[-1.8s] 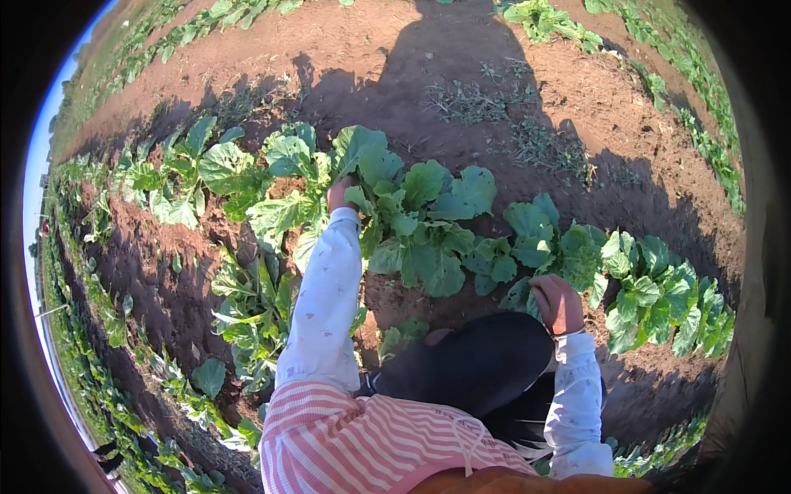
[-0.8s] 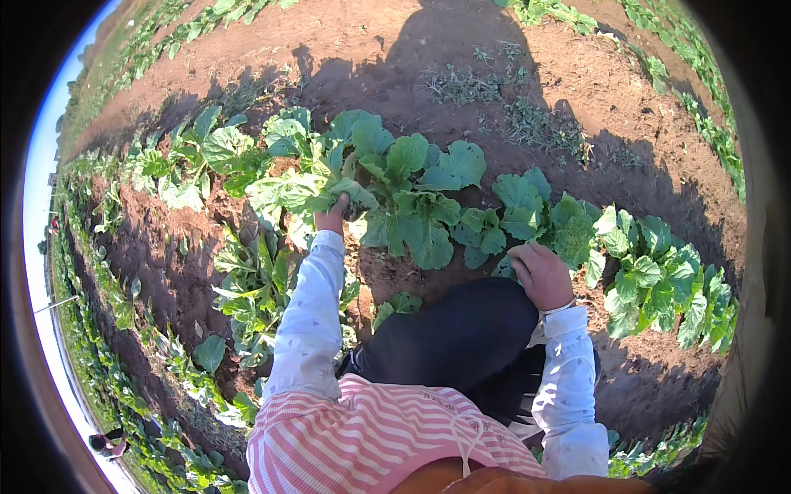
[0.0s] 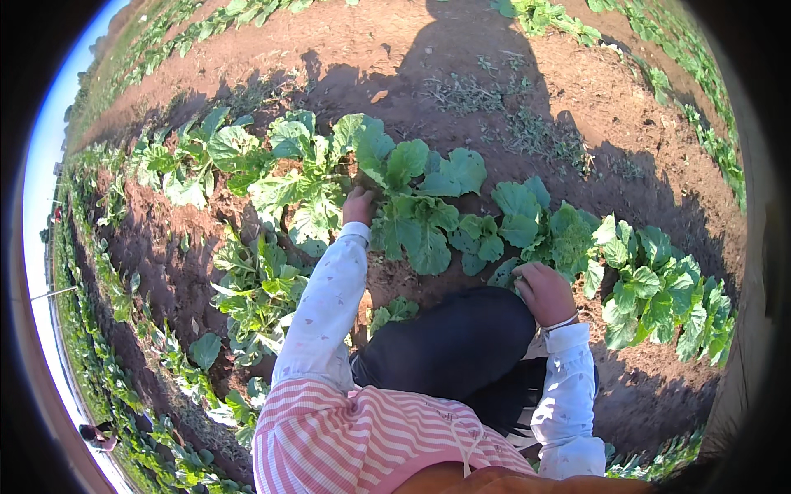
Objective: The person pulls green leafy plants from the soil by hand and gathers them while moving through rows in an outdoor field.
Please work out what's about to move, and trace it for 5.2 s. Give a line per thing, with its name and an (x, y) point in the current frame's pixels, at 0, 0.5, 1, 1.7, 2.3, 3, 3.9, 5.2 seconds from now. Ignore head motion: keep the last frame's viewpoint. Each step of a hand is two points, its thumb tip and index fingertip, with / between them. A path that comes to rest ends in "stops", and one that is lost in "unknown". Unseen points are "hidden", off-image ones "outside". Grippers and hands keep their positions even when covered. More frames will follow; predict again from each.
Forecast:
left hand: (374, 204)/(375, 195) (355, 192)/(351, 189) (393, 211)/(392, 199) (398, 211)/(395, 204) (414, 220)/(418, 201) (404, 211)/(399, 203) (338, 229)/(336, 228) (424, 211)/(424, 194)

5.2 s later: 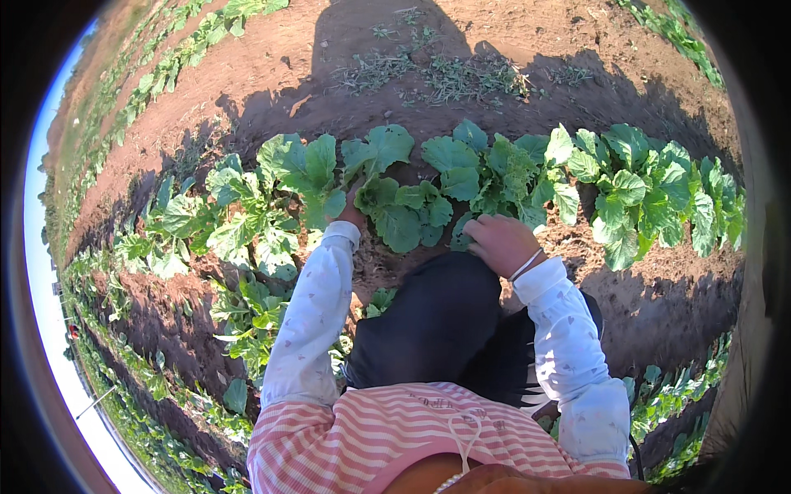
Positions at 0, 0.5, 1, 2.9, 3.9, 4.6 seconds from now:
leafy green plant with holed leaves: (383, 195) (336, 251) hidden hidden hidden hidden
left hand: (373, 199)/(367, 182) (321, 274)/(318, 263) (375, 205)/(368, 201) (479, 204)/(478, 173) (513, 179)/(501, 163) (484, 173)/(480, 167)
right hand: (475, 247)/(475, 234) (475, 247)/(475, 235) (483, 253)/(482, 238) (473, 251)/(470, 246) (474, 255)/(471, 249) (472, 256)/(469, 253)

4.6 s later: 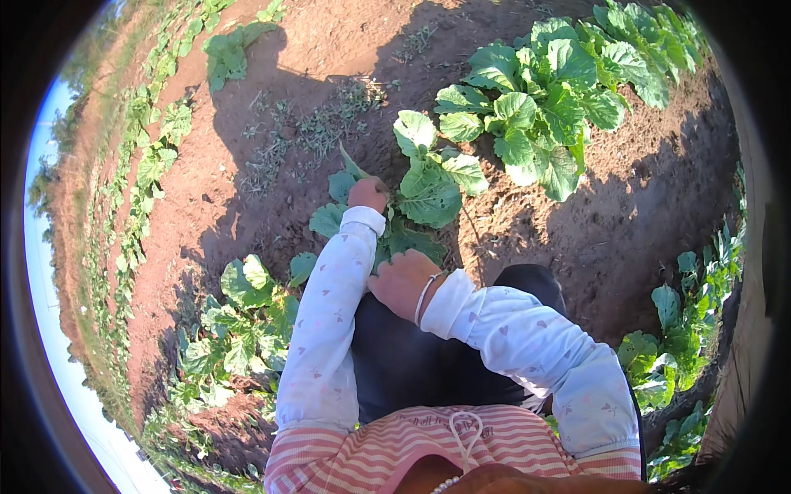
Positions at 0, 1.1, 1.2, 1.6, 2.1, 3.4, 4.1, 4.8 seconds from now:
bunch of leafy greens: (439, 161) (439, 161) (439, 161) (439, 161) (439, 161) (507, 132) (506, 121) (457, 121)
left hand: (390, 194)/(384, 192) (353, 234)/(361, 220) (379, 214)/(392, 194) (356, 191)/(361, 177) (350, 197)/(344, 195) (488, 133)/(490, 126) (487, 121)/(482, 109) (456, 109)/(440, 106)
right hand: (389, 289)/(387, 287) (379, 296)/(380, 293) (386, 293)/(387, 290) (396, 287)/(398, 284) (435, 230)/(436, 216) (562, 201)/(561, 193) (552, 112)/(545, 81) (563, 184)/(556, 165)

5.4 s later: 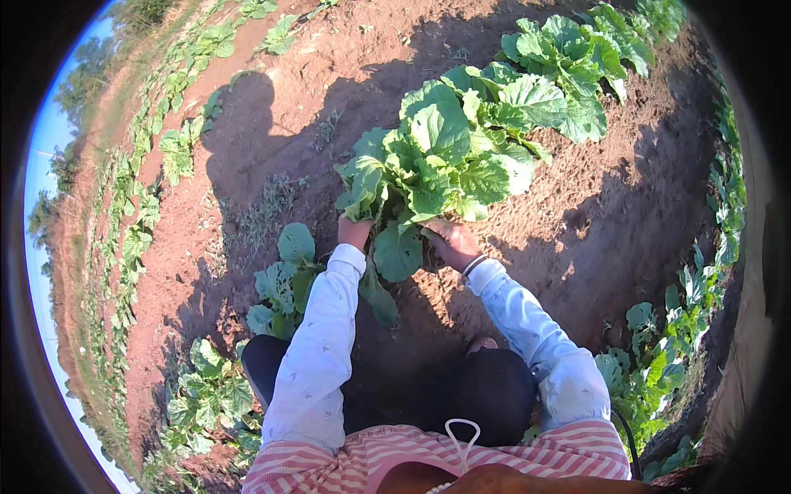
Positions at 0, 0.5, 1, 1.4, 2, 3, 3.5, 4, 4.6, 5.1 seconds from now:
bunch of leafy greens: (371, 204) (390, 182) (332, 240) (395, 258) (394, 257) (394, 257) (404, 274) (366, 297) (387, 282) (188, 360)
broad-leaved green plant: (463, 183) (463, 183) (468, 179) (467, 182) (478, 171) (542, 213) hidden hidden hidden hidden
left hand: (374, 218)/(368, 206) (399, 190)/(395, 185) (344, 252)/(344, 239) (399, 290)/(392, 279) (401, 287)/(388, 276) (399, 282)/(382, 270) (390, 301)/(383, 286) (332, 333)/(333, 311) (384, 316)/(376, 293) (187, 380)/(178, 373)
right hand: (430, 235)/(419, 221) (445, 203)/(438, 187) (461, 210)/(454, 197) (446, 211)/(444, 200) (456, 203)/(470, 186) (530, 213)/(529, 206) (419, 305)/(409, 283) (434, 197)/(437, 192) (407, 306)/(394, 293) (418, 258)/(399, 247)

